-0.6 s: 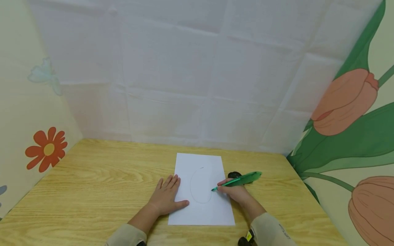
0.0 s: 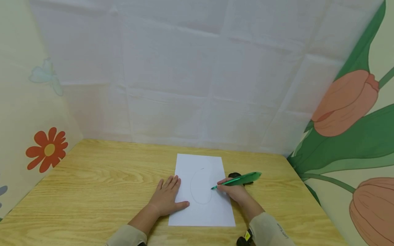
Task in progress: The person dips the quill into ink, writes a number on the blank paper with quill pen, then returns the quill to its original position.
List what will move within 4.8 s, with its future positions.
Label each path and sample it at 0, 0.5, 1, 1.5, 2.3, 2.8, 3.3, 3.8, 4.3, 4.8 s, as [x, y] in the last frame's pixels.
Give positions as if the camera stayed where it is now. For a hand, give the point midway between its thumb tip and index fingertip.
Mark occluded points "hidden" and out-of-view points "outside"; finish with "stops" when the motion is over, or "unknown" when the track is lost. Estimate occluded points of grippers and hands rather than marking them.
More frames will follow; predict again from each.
green feather quill pen: [237, 181] [236, 180] [234, 179] [233, 178] [231, 176] [229, 176] [227, 175] [226, 174] [223, 174] [221, 173]
right hand: [210, 186] [209, 185] [208, 183] [207, 182] [205, 181] [204, 180] [202, 179] [200, 179] [198, 179] [196, 179]

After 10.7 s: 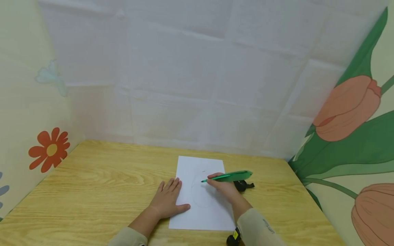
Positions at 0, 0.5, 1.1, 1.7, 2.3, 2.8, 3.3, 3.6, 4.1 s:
green feather quill pen: [227, 178] [240, 178] [258, 180] [268, 184] [263, 191] [251, 193] [256, 197] [255, 200] [258, 205]
right hand: [200, 180] [212, 176] [230, 175] [240, 176] [242, 178] [247, 177] [245, 177] [245, 179] [245, 184]

